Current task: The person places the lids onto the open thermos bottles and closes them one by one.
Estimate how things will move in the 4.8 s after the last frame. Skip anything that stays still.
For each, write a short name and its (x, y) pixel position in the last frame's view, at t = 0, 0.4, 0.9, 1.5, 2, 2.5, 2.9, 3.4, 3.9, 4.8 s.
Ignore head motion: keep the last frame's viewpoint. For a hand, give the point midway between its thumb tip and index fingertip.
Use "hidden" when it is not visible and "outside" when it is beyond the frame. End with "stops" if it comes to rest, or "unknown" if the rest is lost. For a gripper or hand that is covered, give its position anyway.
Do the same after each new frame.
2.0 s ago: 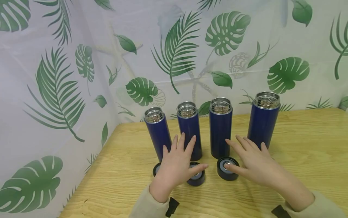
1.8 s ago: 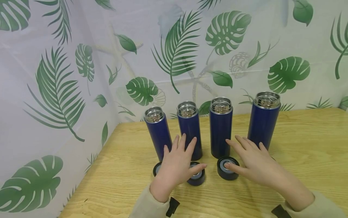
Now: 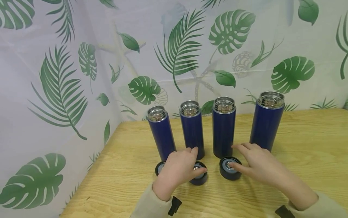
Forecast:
right hand: (230, 152) (233, 151) (246, 151) (247, 151) (248, 152) (250, 157) (251, 159) (253, 161) (257, 161) (257, 163)

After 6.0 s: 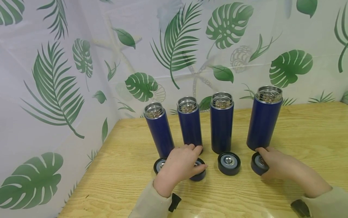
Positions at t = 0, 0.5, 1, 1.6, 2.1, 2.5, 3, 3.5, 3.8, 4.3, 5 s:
blue thermos lid: (261, 163) (261, 164) (260, 164) (258, 160) (258, 151) (258, 138) (260, 130) (263, 124) (264, 119) (274, 112) (293, 104)
left hand: (207, 154) (207, 154) (207, 154) (206, 153) (204, 144) (205, 137) (215, 133) (227, 127) (228, 127) (238, 125) (259, 113)
right hand: (256, 159) (256, 159) (256, 158) (255, 155) (254, 146) (255, 135) (257, 127) (261, 120) (264, 118) (272, 111) (288, 103)

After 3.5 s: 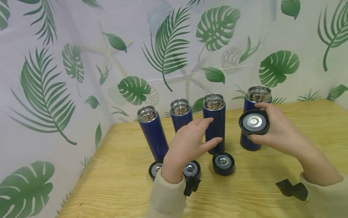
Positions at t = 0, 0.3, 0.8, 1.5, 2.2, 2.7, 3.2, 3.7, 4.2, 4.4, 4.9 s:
blue thermos lid: (254, 123) (255, 118) (263, 111) (281, 103) (290, 102) (294, 101) (294, 98) (286, 89) (285, 88) (282, 88) (288, 88)
blue thermos bottle: (255, 117) (255, 117) (255, 117) (255, 117) (255, 117) (257, 119) (256, 121) (255, 126) (254, 131) (253, 133) (254, 138)
left hand: (219, 127) (220, 127) (230, 125) (250, 113) (254, 109) (257, 110) (257, 111) (254, 117) (252, 121) (252, 123) (251, 128)
right hand: (252, 120) (254, 117) (261, 110) (276, 102) (285, 100) (290, 99) (289, 96) (282, 87) stops

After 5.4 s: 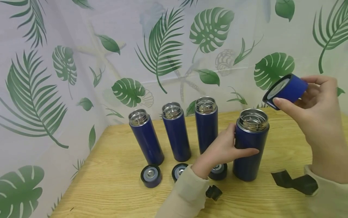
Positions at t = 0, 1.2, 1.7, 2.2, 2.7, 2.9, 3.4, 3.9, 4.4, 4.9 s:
blue thermos lid: (285, 92) (276, 97) (270, 100) (264, 107) (261, 112) (260, 115) (260, 117) stops
right hand: (283, 92) (273, 93) (266, 97) (259, 103) (254, 109) (253, 111) (251, 114) stops

